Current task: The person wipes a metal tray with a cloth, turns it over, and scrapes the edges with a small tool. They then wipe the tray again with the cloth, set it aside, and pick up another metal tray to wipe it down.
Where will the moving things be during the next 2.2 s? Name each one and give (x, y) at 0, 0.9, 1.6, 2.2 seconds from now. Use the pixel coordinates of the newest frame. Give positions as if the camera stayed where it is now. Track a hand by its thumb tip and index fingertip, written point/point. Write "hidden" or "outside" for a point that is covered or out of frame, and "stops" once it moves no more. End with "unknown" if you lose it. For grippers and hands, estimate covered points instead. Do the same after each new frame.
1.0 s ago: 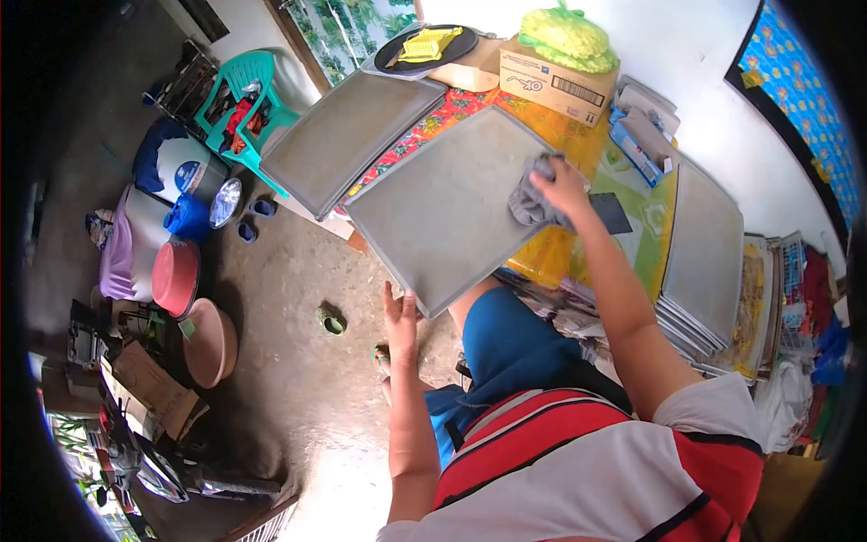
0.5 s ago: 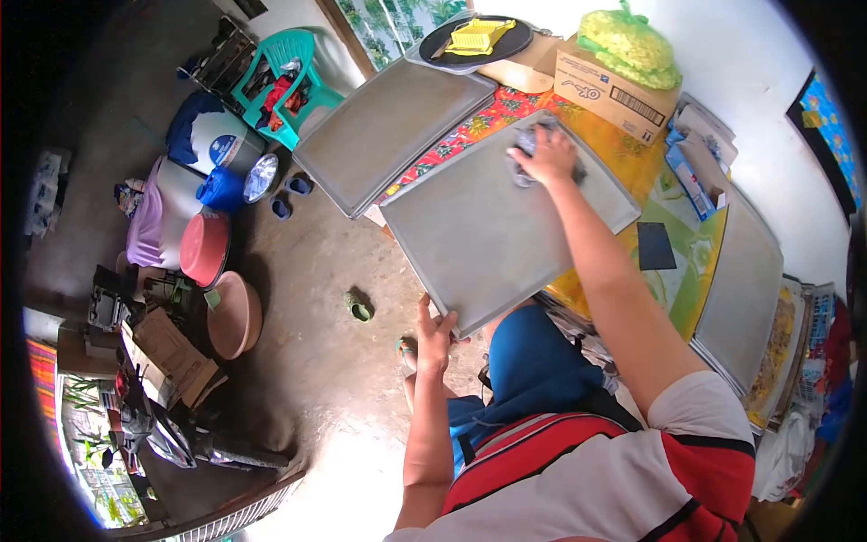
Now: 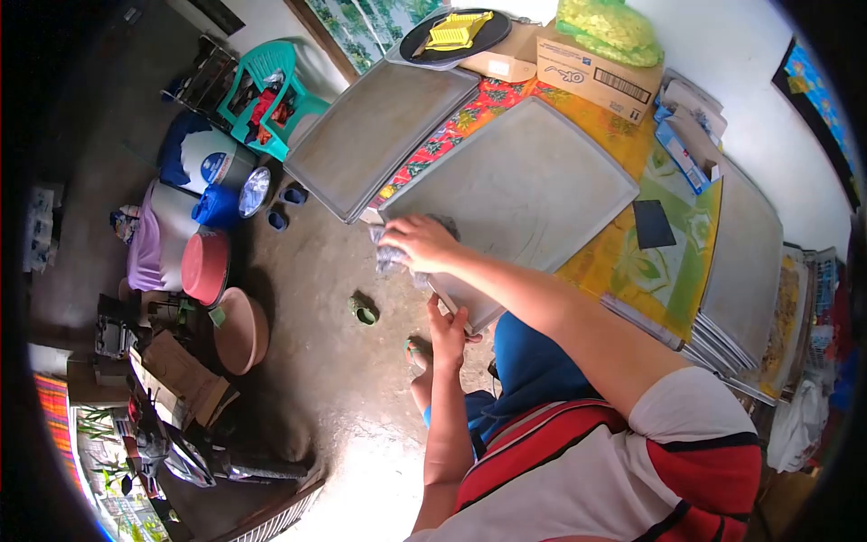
rectangular metal tray: (512, 206) (501, 219) (530, 228) (504, 227)
gray cloth: (406, 247) (578, 174) (430, 336) (622, 220)
left hand: (463, 309)/(439, 292) (465, 308)/(453, 296) (370, 335)/(376, 324) (508, 316)/(518, 291)
right hand: (398, 258)/(385, 242) (585, 174)/(590, 155) (426, 331)/(426, 304) (669, 195)/(644, 179)

